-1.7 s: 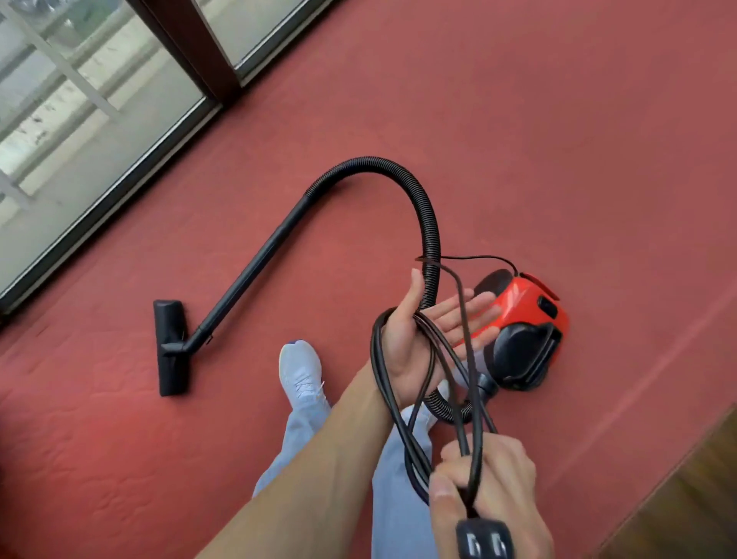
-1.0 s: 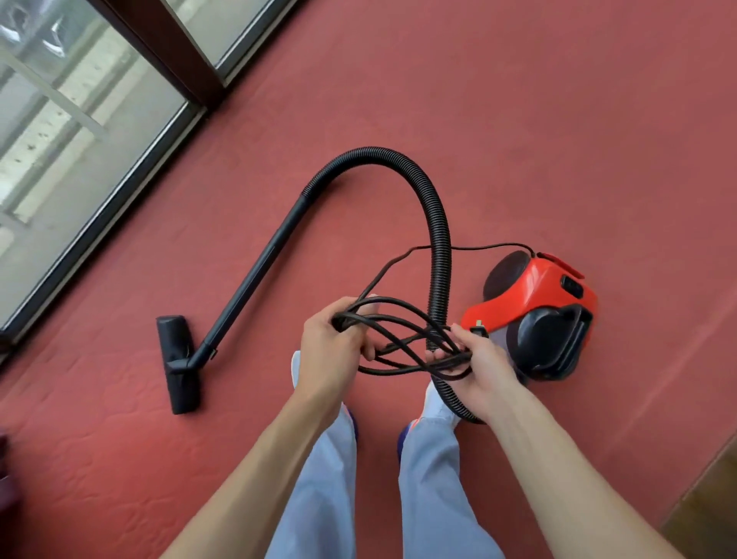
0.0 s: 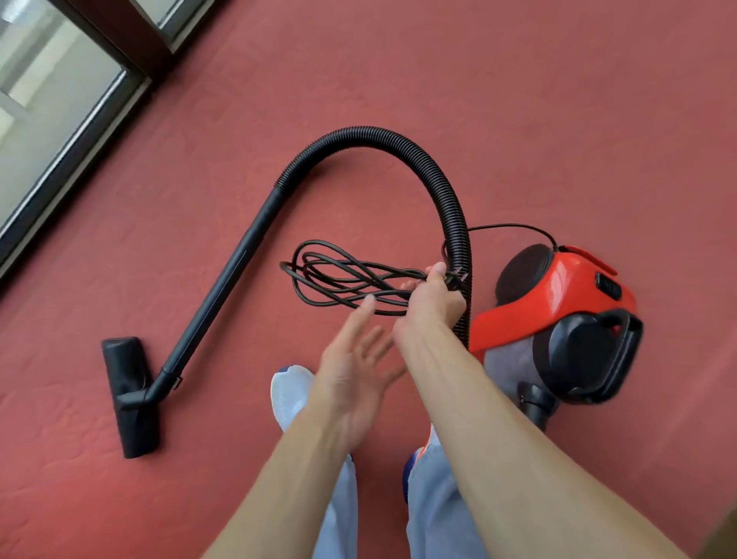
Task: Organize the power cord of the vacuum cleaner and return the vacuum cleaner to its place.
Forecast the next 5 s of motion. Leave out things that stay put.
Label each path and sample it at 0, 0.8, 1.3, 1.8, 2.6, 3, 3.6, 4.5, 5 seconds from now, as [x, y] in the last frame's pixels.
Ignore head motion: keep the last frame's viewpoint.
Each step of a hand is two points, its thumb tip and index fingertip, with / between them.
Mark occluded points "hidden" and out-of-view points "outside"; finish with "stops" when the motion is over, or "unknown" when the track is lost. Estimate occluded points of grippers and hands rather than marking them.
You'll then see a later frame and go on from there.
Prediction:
black power cord: [363, 282] [349, 284] [411, 331] [466, 289] [702, 271] outside [680, 287] [618, 218] [658, 262]
left hand: [381, 300]/[388, 307] [365, 286]/[363, 287] [419, 331]/[420, 333] [464, 332]/[438, 319] [558, 332]/[551, 255] [644, 301]/[637, 319] [639, 278]/[643, 275] [672, 251]/[661, 219] outside/[680, 245]
right hand: [435, 265]/[420, 271] [436, 318]/[434, 310] [449, 306]/[449, 316] [432, 298]/[438, 299] [687, 231]/[702, 246] outside [651, 247]/[630, 266] [615, 221]/[601, 211] [635, 213]/[653, 225]

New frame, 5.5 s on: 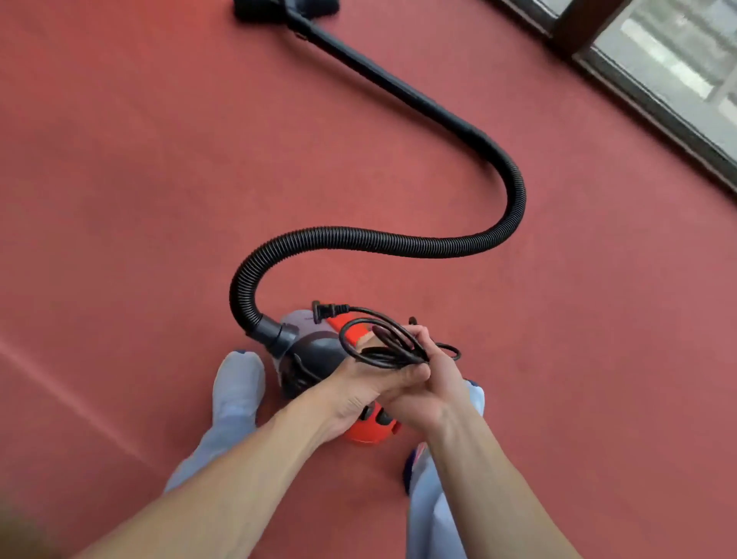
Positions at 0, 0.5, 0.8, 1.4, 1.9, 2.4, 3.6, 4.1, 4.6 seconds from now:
red and black vacuum cleaner: [326, 363] [326, 363] [326, 363] [326, 363] [343, 373] [334, 396] [327, 395] [323, 396] [318, 398]
black power cord: [389, 343] [345, 376] [325, 436] [315, 395] [321, 401] [328, 432] [333, 429] [339, 426] [346, 422]
black vacuum hose with wand and nozzle: [489, 150] [489, 150] [489, 150] [489, 150] [462, 157] [421, 238] [392, 273] [266, 463] [290, 400]
left hand: [432, 381]/[426, 341] [376, 352]/[384, 370] [341, 410]/[344, 422] [326, 381]/[317, 400] [350, 387]/[350, 396] [306, 400]/[327, 387] [294, 408]/[304, 405] unknown
right hand: [405, 324]/[391, 330] [398, 362]/[378, 398] [376, 418]/[379, 447] [402, 282]/[399, 259] [407, 292]/[411, 272] [247, 324]/[277, 324] [310, 414]/[349, 382] [98, 513]/[151, 492] [225, 417]/[206, 419]

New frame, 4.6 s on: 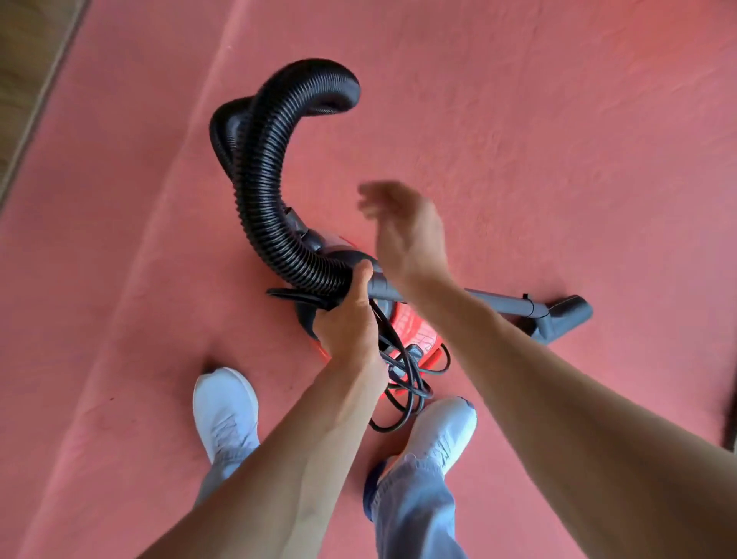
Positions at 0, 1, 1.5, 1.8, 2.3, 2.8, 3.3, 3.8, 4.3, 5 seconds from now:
red and black vacuum cleaner: [368, 305] [321, 251] hidden hidden hidden hidden hidden hidden hidden hidden
black power cord: [389, 352] [288, 327] hidden hidden hidden hidden hidden hidden hidden hidden
left hand: [371, 262]/[361, 277] [340, 253]/[315, 229] unknown
right hand: [381, 213]/[357, 192] [581, 182]/[594, 118] unknown

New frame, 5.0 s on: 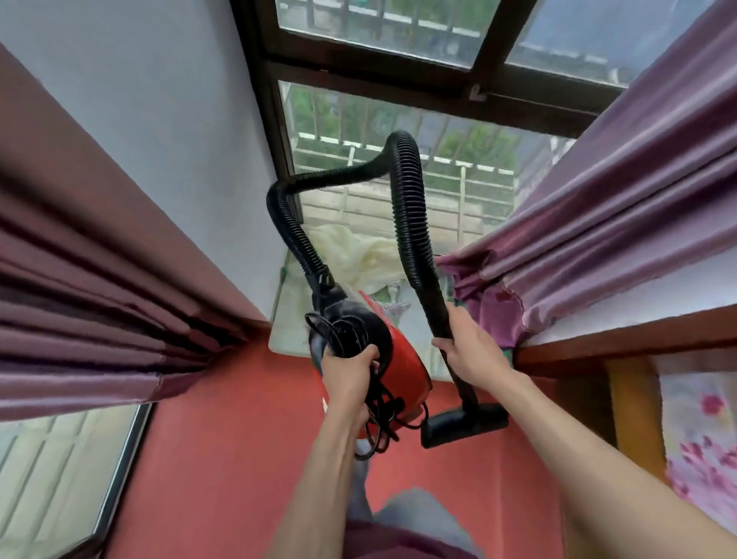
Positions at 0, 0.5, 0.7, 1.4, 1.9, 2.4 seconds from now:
red and black vacuum cleaner: [368, 355] [343, 294] [353, 284] [377, 285] [373, 285] [374, 290]
black power cord: [371, 386] [363, 313] [368, 300] [382, 282] [380, 279] [377, 292]
black vacuum hose with wand and nozzle: [419, 265] [381, 212] [370, 218] [352, 241] [348, 238] [353, 244]
left hand: [377, 351]/[365, 345] [363, 286]/[348, 286] [366, 276]/[354, 280] [376, 271]/[373, 274] [368, 265]/[365, 270] [370, 273]/[358, 297]
right hand: [436, 340]/[440, 313] [411, 257]/[410, 240] [402, 255]/[400, 239] [387, 265]/[385, 255] [383, 267]/[390, 248] [390, 275]/[400, 260]

